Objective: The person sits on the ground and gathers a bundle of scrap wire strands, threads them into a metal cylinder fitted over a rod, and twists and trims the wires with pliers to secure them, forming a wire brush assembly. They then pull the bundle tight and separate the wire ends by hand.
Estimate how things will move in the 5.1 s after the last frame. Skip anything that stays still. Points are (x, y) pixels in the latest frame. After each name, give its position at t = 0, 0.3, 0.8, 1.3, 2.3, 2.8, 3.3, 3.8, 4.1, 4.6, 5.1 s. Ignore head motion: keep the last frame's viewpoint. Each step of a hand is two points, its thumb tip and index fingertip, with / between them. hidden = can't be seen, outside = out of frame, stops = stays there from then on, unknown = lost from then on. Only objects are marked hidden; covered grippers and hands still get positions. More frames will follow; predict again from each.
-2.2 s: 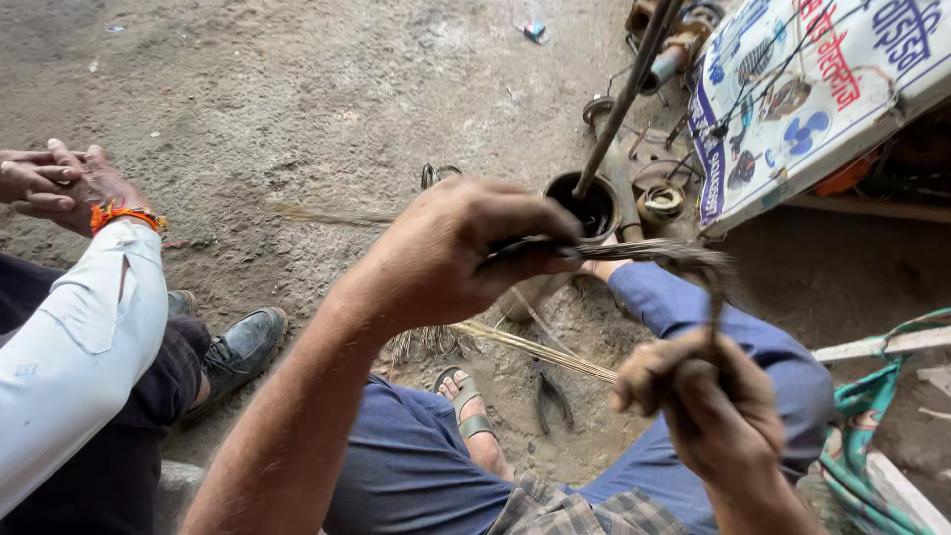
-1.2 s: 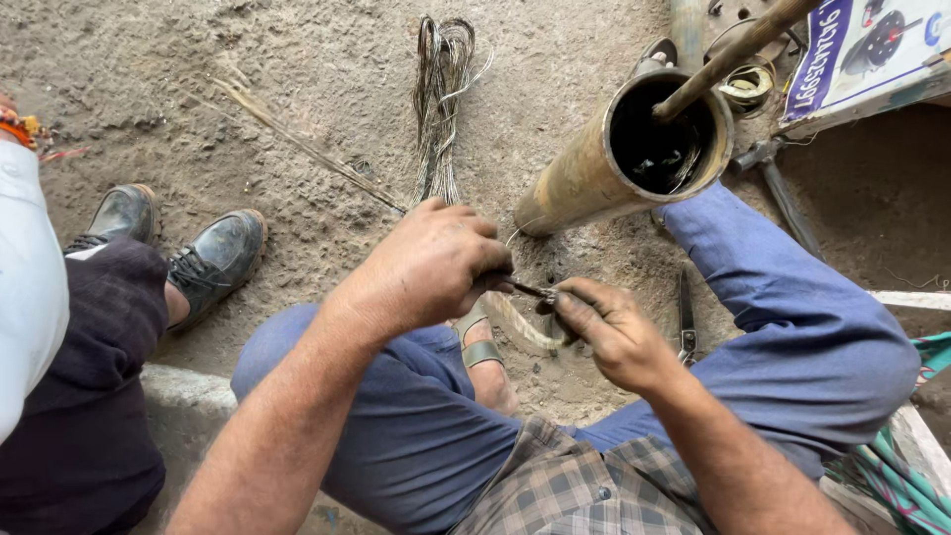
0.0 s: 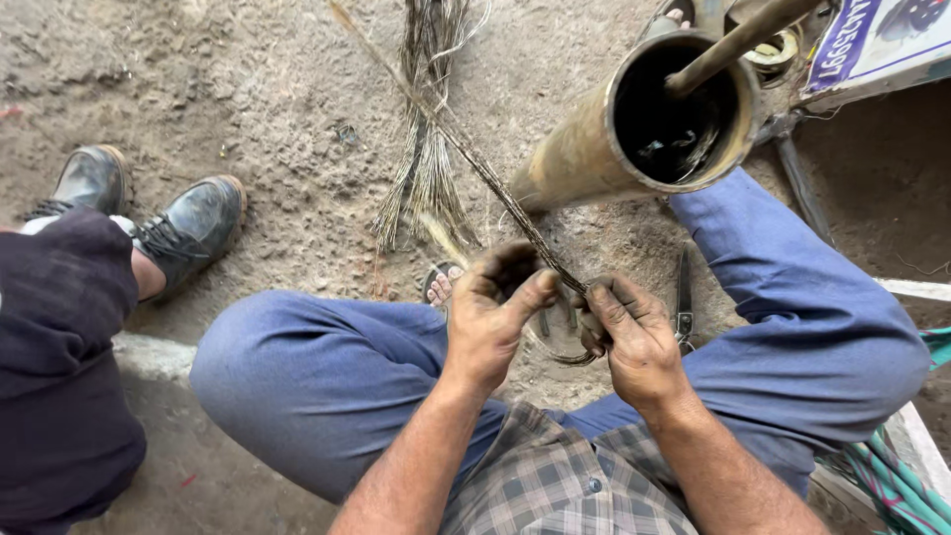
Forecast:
bundle of thin wire strands: (569, 282) (546, 294) (553, 292) (562, 296) (563, 301) (567, 305) (569, 302) (579, 294) (579, 292) (578, 297) (574, 301)
left hand: (544, 280)/(534, 251) (541, 275)/(530, 270) (531, 273)/(525, 271) (534, 277)/(526, 257) (525, 269)/(518, 256) (520, 269)/(506, 258) (519, 267)/(509, 227) (522, 270)/(505, 215) (526, 271)/(513, 217) (517, 264)/(517, 239) (516, 261)/(518, 254)
right hand: (598, 295)/(580, 306) (563, 311)/(556, 316) (563, 301)/(557, 313) (579, 306)/(568, 319) (588, 312)/(574, 325) (589, 308)/(578, 314) (590, 306)/(581, 310) (601, 304)/(593, 306) (601, 304)/(593, 301) (598, 307)/(588, 308) (594, 314)/(584, 311)

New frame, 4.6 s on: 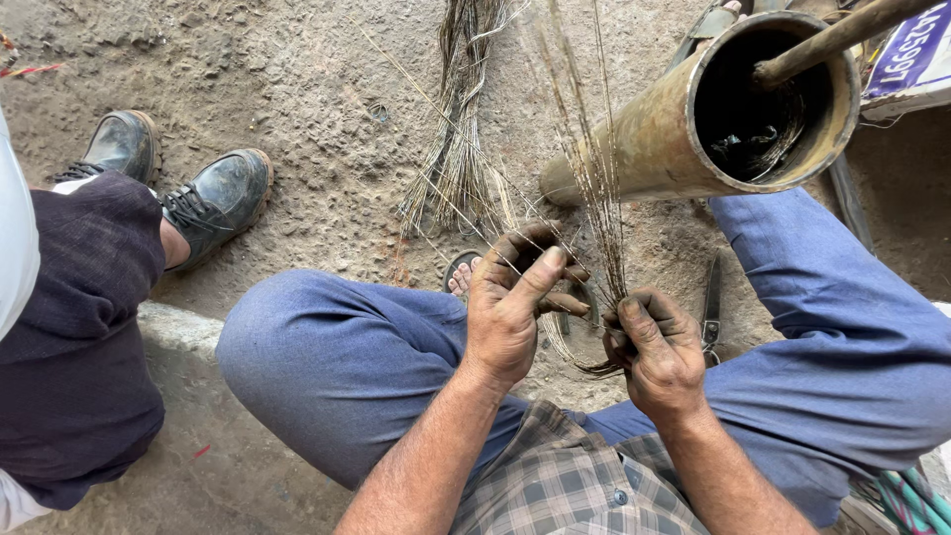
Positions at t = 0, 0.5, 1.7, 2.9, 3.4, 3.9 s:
bundle of thin wire strands: (614, 297) (610, 302) (600, 308) (600, 306) (597, 306) (587, 302)
left hand: (554, 259)/(555, 233) (554, 255)/(556, 248) (549, 253)/(553, 238) (563, 261)/(543, 261) (559, 258)/(560, 250) (551, 248)/(548, 246)
right hand: (633, 309)/(622, 309) (628, 316)/(618, 312) (625, 317)/(612, 317) (624, 319)/(609, 315) (620, 320)/(608, 322) (613, 312)/(597, 314)

